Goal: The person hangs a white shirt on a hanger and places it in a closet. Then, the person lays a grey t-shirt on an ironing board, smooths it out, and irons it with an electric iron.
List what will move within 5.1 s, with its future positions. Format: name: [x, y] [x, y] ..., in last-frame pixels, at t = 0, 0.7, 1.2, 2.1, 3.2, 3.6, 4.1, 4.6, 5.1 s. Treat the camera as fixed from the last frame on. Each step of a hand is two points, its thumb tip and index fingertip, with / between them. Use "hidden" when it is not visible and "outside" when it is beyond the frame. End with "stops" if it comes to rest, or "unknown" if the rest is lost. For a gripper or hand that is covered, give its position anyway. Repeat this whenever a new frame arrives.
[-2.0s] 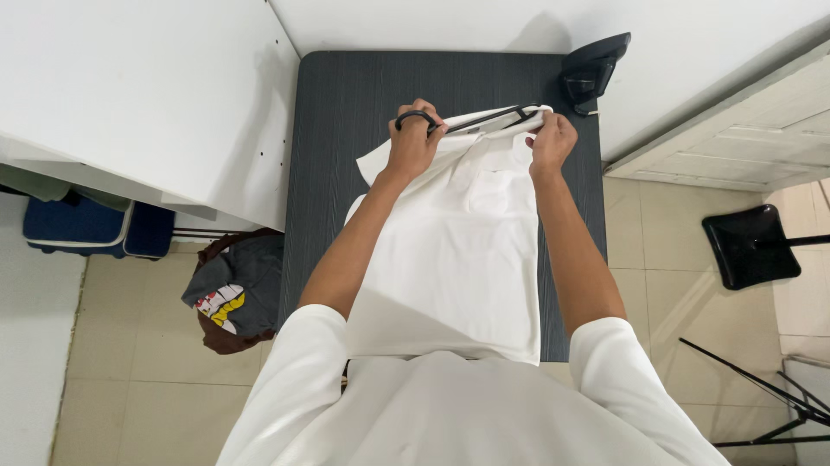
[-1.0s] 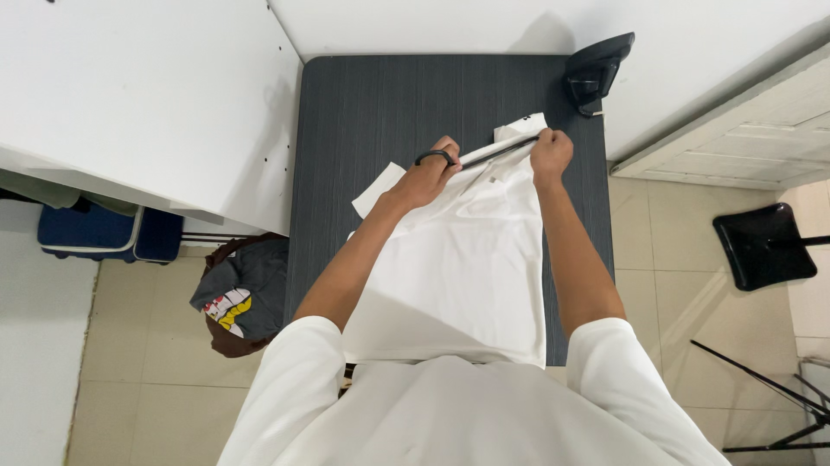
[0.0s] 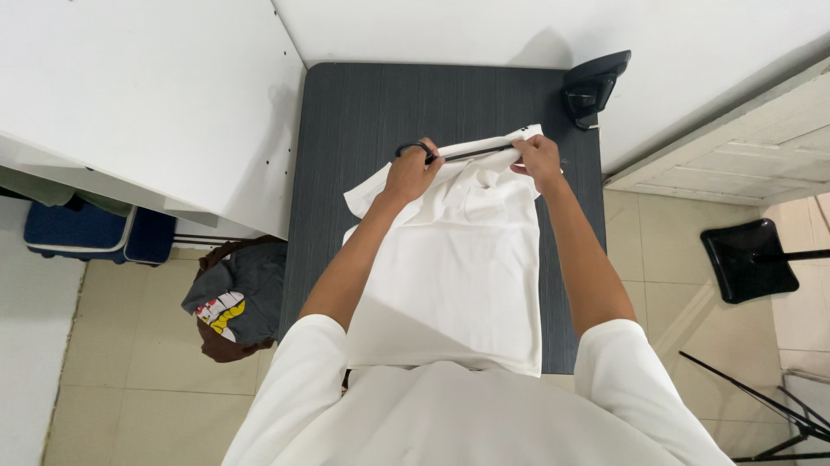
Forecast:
white polo shirt: [450, 255] [449, 254] [452, 251] [451, 251] [442, 256] [443, 260] [437, 245] [425, 213] [392, 171]
black plastic hanger: [438, 159] [443, 159] [447, 158] [445, 156] [455, 162] [454, 157] [456, 132] [474, 85] [436, 29]
left hand: [440, 160]/[434, 160] [441, 159]/[438, 162] [444, 157]/[442, 160] [445, 156]/[438, 158] [457, 162]/[452, 162] [463, 163]/[465, 149] [431, 153]/[416, 148] [379, 108]/[375, 101] [305, 75]/[305, 70]
right hand: [517, 139]/[518, 150] [524, 146]/[523, 144] [502, 145]/[506, 138] [496, 149]/[503, 129] [488, 153]/[495, 156] [468, 159]/[467, 158] [498, 152]/[509, 146] [499, 120]/[508, 109] [462, 66]/[470, 51]

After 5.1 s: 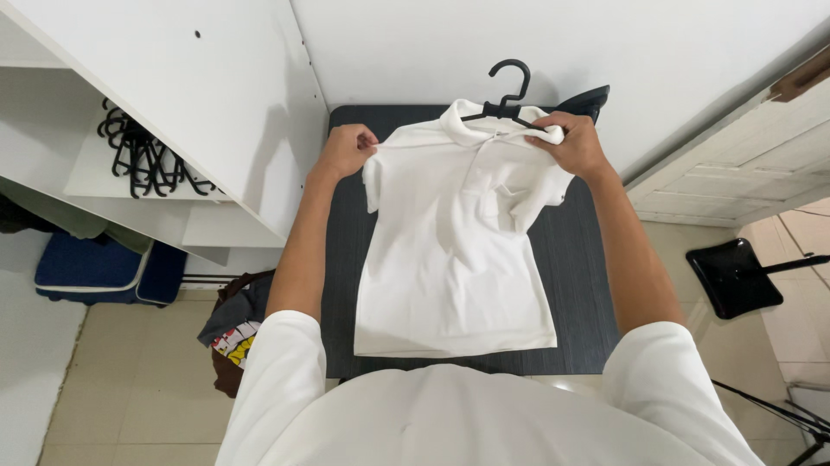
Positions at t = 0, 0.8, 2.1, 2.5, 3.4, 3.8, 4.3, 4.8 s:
white polo shirt: [458, 230] [424, 208] [449, 196] [447, 199] [434, 210] [409, 232] [325, 272] [181, 352]
black plastic hanger: [501, 110] [466, 100] [500, 79] [473, 94] [475, 108] [426, 127] [294, 171] [102, 259]
left hand: [375, 148]/[375, 144] [382, 101]/[379, 101] [438, 105]/[416, 112] [432, 121]/[414, 119] [388, 149]/[376, 148] [341, 178]/[334, 179] [216, 248]/[212, 248] [33, 367]/[35, 364]
right hand: [526, 140]/[532, 128] [504, 139]/[507, 139] [532, 97]/[540, 94] [493, 116]/[499, 104] [510, 132]/[515, 125] [466, 156]/[469, 142] [348, 186]/[351, 174] [175, 255]/[177, 241]

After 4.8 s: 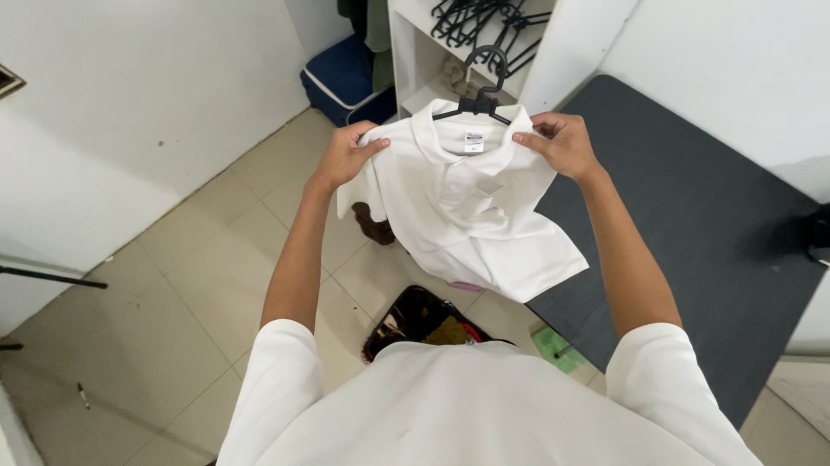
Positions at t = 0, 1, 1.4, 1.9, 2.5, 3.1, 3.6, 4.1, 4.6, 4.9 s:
white polo shirt: [456, 205] [323, 103] [318, 64] [292, 14] outside outside outside outside outside outside
black plastic hanger: [477, 105] [326, 28] [314, 4] outside outside outside outside outside outside outside
left hand: [387, 142]/[384, 140] [256, 52]/[245, 37] [284, 12]/[278, 17] outside outside outside outside outside outside outside
right hand: [515, 138]/[520, 129] [376, 57]/[374, 51] [372, 25]/[359, 15] outside outside outside outside outside outside outside

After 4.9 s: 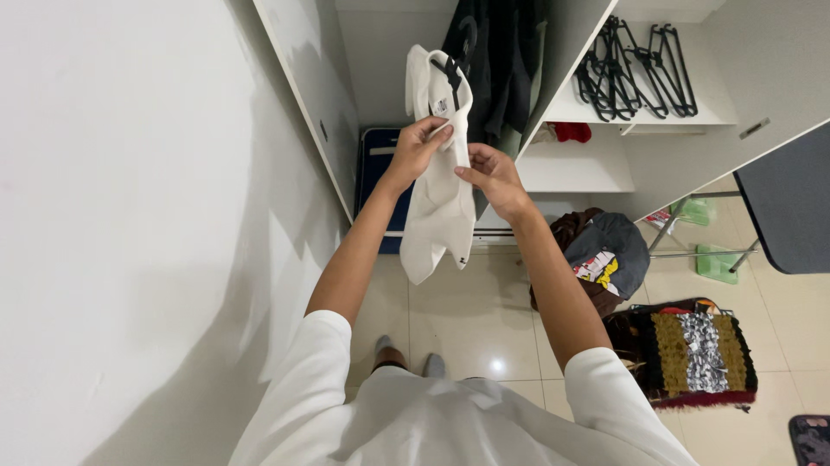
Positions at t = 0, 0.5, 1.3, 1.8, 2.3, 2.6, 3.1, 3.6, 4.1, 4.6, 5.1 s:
white polo shirt: [440, 175] [443, 173] [431, 118] [447, 35] outside outside outside [458, 29] [451, 3] outside outside
black plastic hanger: [451, 71] [444, 64] [407, 9] outside outside outside outside outside outside outside outside
left hand: [450, 130]/[456, 129] [449, 131]/[452, 119] [450, 82]/[436, 33] [464, 6]/outside outside outside outside outside outside outside outside
right hand: [456, 170]/[455, 152] [454, 163]/[452, 149] [439, 108]/[442, 69] outside outside outside outside outside outside outside outside

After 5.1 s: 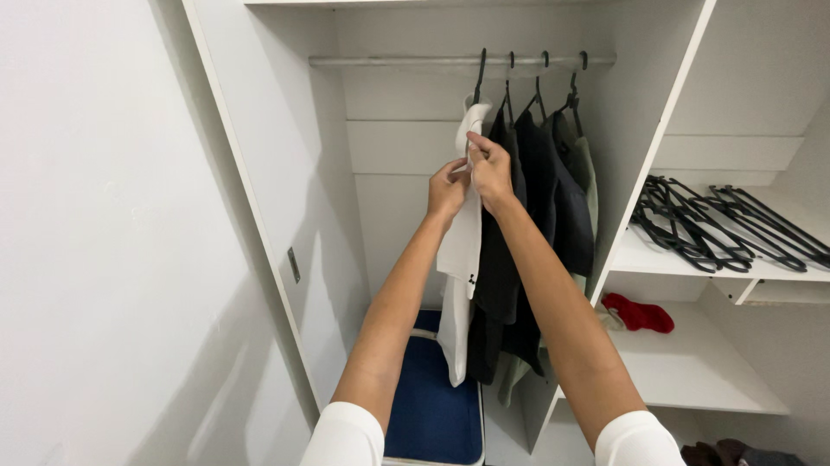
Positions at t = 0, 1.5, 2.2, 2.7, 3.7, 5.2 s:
white polo shirt: [463, 239] [450, 363] stops
black plastic hanger: [477, 93] hidden hidden [487, 194] hidden hidden
left hand: [468, 174]/[466, 161] outside outside outside unknown
right hand: [473, 146]/[469, 134] outside outside unknown

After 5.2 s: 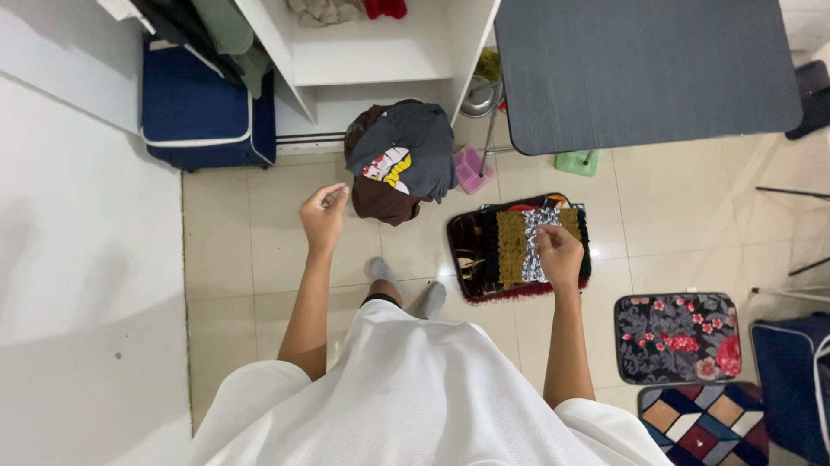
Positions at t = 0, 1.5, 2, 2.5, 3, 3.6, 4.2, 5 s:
grey t-shirt with cartoon print: [405, 153] [405, 153] [405, 153] [433, 173] [431, 171] [433, 172] [454, 165] [499, 122]
left hand: [347, 191]/[344, 185] [420, 196]/[408, 192] [449, 184]/[438, 183] [442, 176]/[427, 173] [434, 185]/[413, 173] [423, 186]/[422, 186] [464, 153]/[458, 153] [526, 141]/[489, 104]
right hand: [540, 231]/[538, 230] [532, 121]/[531, 106] [473, 150]/[466, 139] [454, 152]/[444, 138] [453, 164]/[440, 150] [459, 145]/[450, 124] [483, 154]/[465, 115] [570, 81]/[566, 74]

